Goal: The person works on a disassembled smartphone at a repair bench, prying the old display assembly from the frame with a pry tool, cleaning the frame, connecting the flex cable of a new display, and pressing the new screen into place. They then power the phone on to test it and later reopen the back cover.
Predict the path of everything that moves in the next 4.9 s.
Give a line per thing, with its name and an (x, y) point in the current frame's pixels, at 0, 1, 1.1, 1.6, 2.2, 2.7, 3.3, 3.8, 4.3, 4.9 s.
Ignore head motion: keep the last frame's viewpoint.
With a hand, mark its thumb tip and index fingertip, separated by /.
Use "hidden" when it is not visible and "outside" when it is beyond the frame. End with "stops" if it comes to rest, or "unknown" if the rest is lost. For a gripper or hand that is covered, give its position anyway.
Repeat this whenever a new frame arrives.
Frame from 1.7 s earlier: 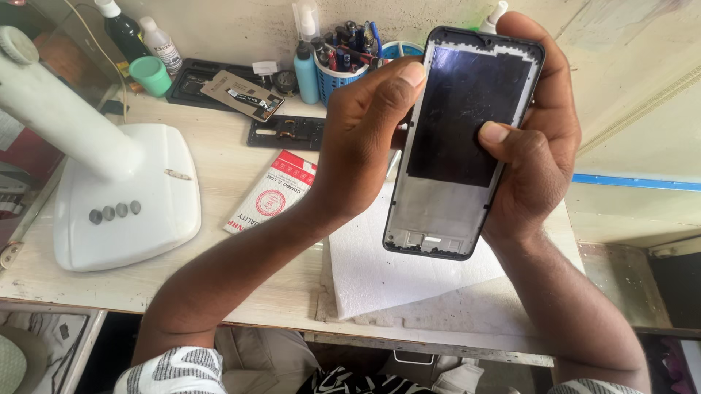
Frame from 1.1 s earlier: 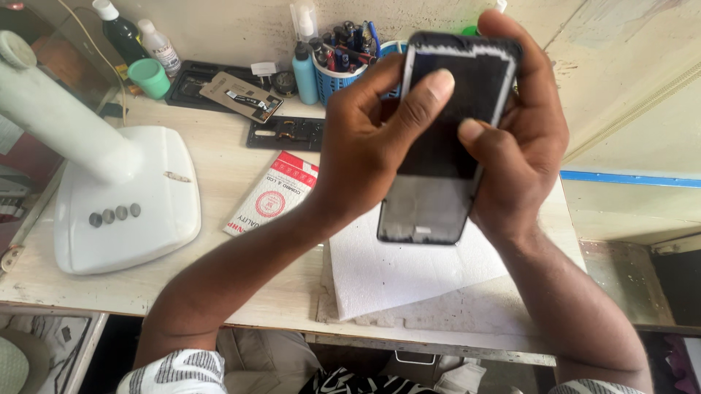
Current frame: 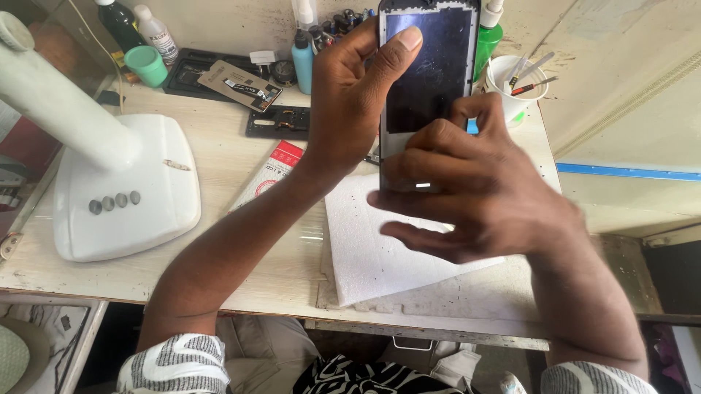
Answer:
black and silver phone frame: (427, 101) (424, 97) (424, 100) (439, 144) (434, 167) (431, 172) (441, 167) (443, 185) (448, 193) (432, 146)
left hand: (407, 35)/(424, 47) (404, 41)/(421, 34) (404, 42)/(422, 34) (447, 94)/(457, 95) (463, 125)/(464, 113) (465, 135)/(458, 122) (465, 135)/(464, 123) (477, 154)/(465, 145) (479, 161)/(476, 152) (448, 88)/(458, 96)
right hand: (386, 222)/(376, 200) (455, 177)/(491, 120) (455, 183)/(481, 151) (508, 78)/(510, 72) (462, 82)/(493, 110) (487, 103)/(493, 111) (527, 64)/(508, 87) (469, 90)/(499, 109) (527, 103)/(509, 94) (437, 125)/(431, 109)

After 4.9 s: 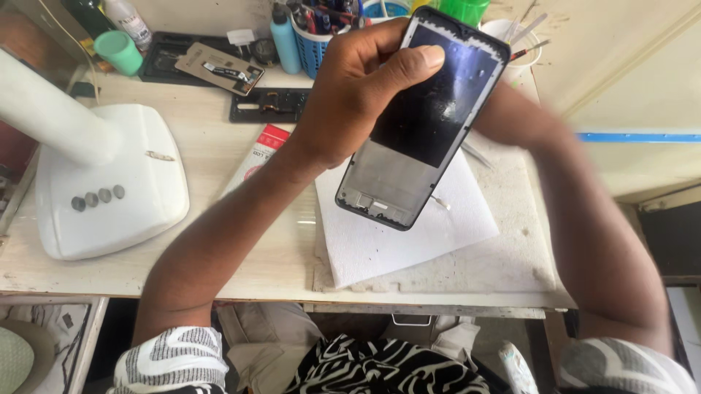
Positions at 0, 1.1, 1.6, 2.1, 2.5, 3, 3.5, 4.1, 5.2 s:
black and silver phone frame: (422, 120) (437, 183) (441, 187) (438, 186) (441, 184) (445, 188) (442, 191) (437, 202) (436, 194)
green-handled pry tool with metal blade: (438, 201) (565, 139) (558, 140) (532, 132) (540, 133) (535, 136) (546, 138) (551, 142) (538, 142)
left hand: (435, 57)/(447, 65) (460, 125)/(488, 105) (471, 135)/(492, 119) (469, 136)/(469, 133) (469, 134)/(476, 128) (470, 145)/(469, 140) (471, 152)/(468, 146) (474, 169)/(472, 158) (473, 155)/(463, 145)
right hand: (428, 100)/(421, 83) (526, 131)/(511, 120) (537, 150)/(512, 121) (514, 135)/(489, 112) (514, 132)/(492, 111) (516, 139)/(492, 116) (537, 140)/(499, 116) (524, 130)/(492, 123) (511, 136)/(495, 118)

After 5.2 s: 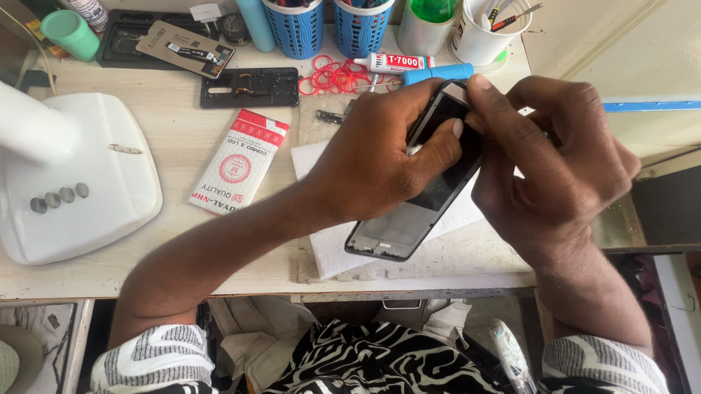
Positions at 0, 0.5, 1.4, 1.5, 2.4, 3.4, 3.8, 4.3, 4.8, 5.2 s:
black and silver phone frame: (422, 177) (431, 166) (427, 190) (423, 201) (423, 213) (431, 189) (412, 105) (426, 85) (437, 98) (442, 102)
green-handled pry tool with metal blade: (526, 118) (533, 122) (549, 129) (525, 143) (531, 137) (511, 96) (450, 158) (529, 115) (475, 196) (466, 206)
left hand: (459, 135)/(448, 124) (457, 119)/(471, 92) (464, 155)/(455, 151) (470, 167)/(459, 162) (470, 176)/(455, 174) (474, 132)/(481, 136) (390, 19)/(413, 37) (366, 5)/(462, 7) (381, 5)/(472, 30) (394, 21)/(473, 41)
right hand: (498, 112)/(480, 94) (531, 107)/(517, 86) (501, 120)/(485, 114) (503, 134)/(485, 125) (515, 143)/(498, 138) (503, 121)/(503, 93) (427, 174)/(428, 133) (496, 125)/(484, 100) (426, 195)/(423, 182) (414, 208)/(410, 196)

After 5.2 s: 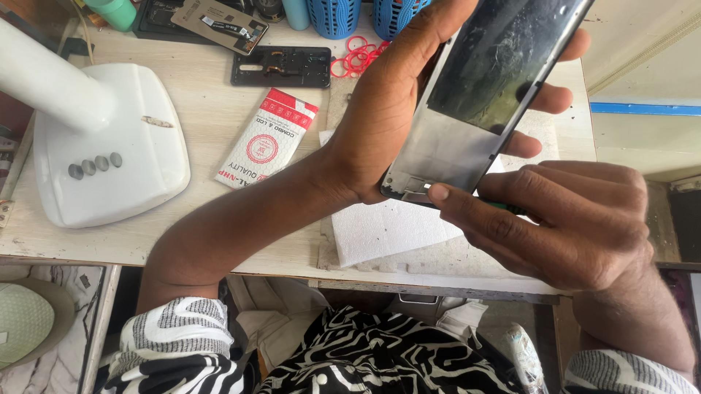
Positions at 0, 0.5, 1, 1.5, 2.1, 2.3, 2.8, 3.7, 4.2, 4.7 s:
black and silver phone frame: (484, 93) (484, 95) (479, 96) (444, 75) (424, 80) (447, 104) (470, 148) (449, 122) (433, 101) (371, 57)
green-handled pry tool with metal blade: (499, 206) (495, 210) (488, 212) (463, 217) (456, 200) (464, 202) (492, 227) (465, 213) (457, 205) (528, 93)
left hand: (443, 1)/(526, 27) (450, 10)/(528, 35) (448, 6)/(523, 27) outside (315, 82)/(457, 13) (338, 150)/(446, 15) (410, 247)/(464, 93) (438, 263)/(438, 100) (441, 151)/(422, 95) (376, 148)/outside
right hand: (443, 203)/(440, 190) (450, 214)/(439, 197) (449, 215)/(436, 198) (437, 209)/(415, 193) (442, 198)/(426, 175) (457, 194)/(436, 171) (461, 213)/(446, 184) (445, 222)/(456, 182) (465, 223)/(452, 166) (511, 119)/(488, 92)

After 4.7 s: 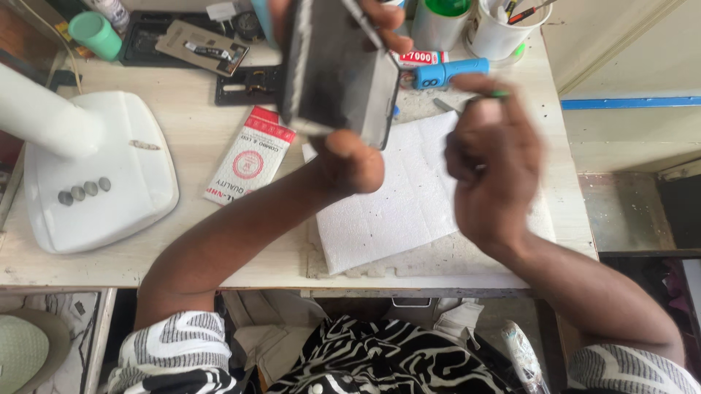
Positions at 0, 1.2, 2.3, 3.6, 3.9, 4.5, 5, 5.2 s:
black and silver phone frame: (342, 71) (437, 132) (424, 112) (437, 154) (435, 166) (426, 183) (430, 171) (440, 163)
green-handled pry tool with metal blade: (496, 95) (628, 65) (551, 78) (534, 97) (540, 106) (577, 118) (585, 104) (562, 95)
left hand: (351, 156)/(291, 0) (445, 62)/(509, 19) (414, 48)/(488, 3) (453, 124)/(496, 111) (446, 159)/(504, 127) (426, 191)/(505, 159) (425, 184)/(514, 122) (432, 179)/(509, 111)
right hand: (482, 120)/(460, 97) (561, 82)/(580, 42) (555, 77)/(553, 61) (556, 106)/(528, 72) (553, 101)/(533, 85) (531, 119)/(524, 114) (548, 106)/(537, 95) (559, 102)/(547, 80)

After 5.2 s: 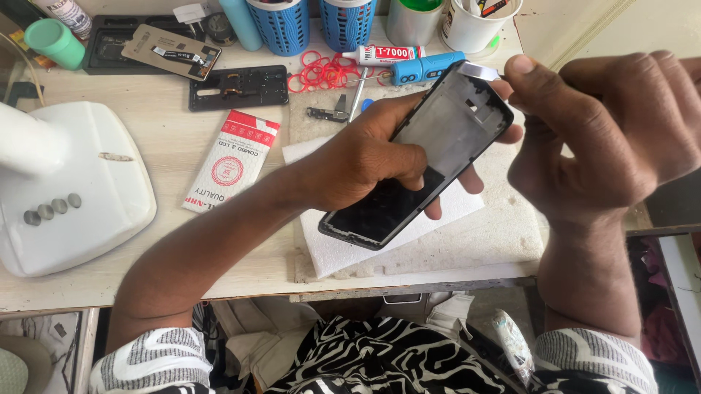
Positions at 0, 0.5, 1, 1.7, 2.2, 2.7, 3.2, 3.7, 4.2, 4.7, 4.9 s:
black and silver phone frame: (422, 159) (419, 169) (407, 183) (422, 182) (420, 120) (427, 125) (426, 125) (424, 126) (414, 107) (343, 72) (342, 91)
green-handled pry tool with metal blade: (537, 85) (562, 89) (532, 111) (426, 166) (442, 183) (423, 200) (422, 199) (421, 200) (411, 197) (413, 181) (412, 184)
left hand: (415, 176)/(487, 103) (420, 181)/(490, 115) (388, 61)/(487, 165) (447, 61)/(498, 136) (418, 15)/(478, 53) (424, 24)/(490, 61) (427, 23)/(491, 61) (423, 33)/(491, 60) (388, 9)/(469, 26) (239, 23)/(339, 22) (243, 88)/(342, 38)
right hand: (534, 93)/(522, 71) (509, 95)/(509, 82) (486, 127)/(471, 112) (404, 200)/(398, 183) (430, 177)/(428, 179) (421, 197)/(407, 197) (418, 203)/(408, 197) (418, 201)/(405, 197) (410, 188)/(386, 190) (411, 185)/(398, 170) (415, 181)/(397, 169)

